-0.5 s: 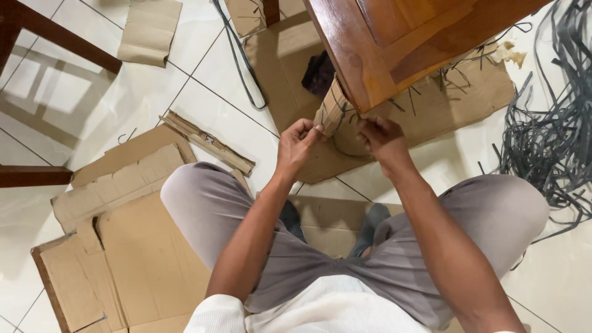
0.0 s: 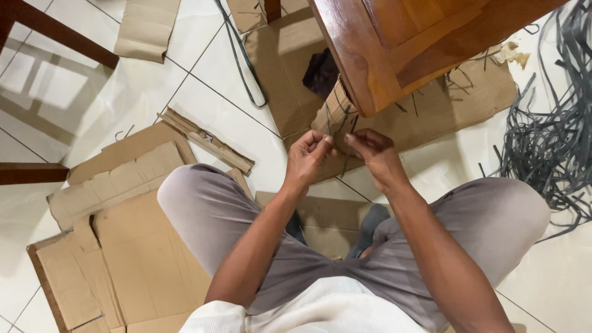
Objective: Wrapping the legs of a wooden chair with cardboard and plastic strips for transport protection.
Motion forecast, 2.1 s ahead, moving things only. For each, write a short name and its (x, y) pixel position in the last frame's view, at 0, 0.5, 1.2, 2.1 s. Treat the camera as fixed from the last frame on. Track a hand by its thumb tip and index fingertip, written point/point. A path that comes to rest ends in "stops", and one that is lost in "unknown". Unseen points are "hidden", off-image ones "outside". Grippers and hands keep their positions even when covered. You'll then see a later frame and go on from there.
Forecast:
left hand: (329, 138)/(331, 143) (336, 153)/(330, 153) (331, 152)/(329, 136) (333, 119)/(334, 121)

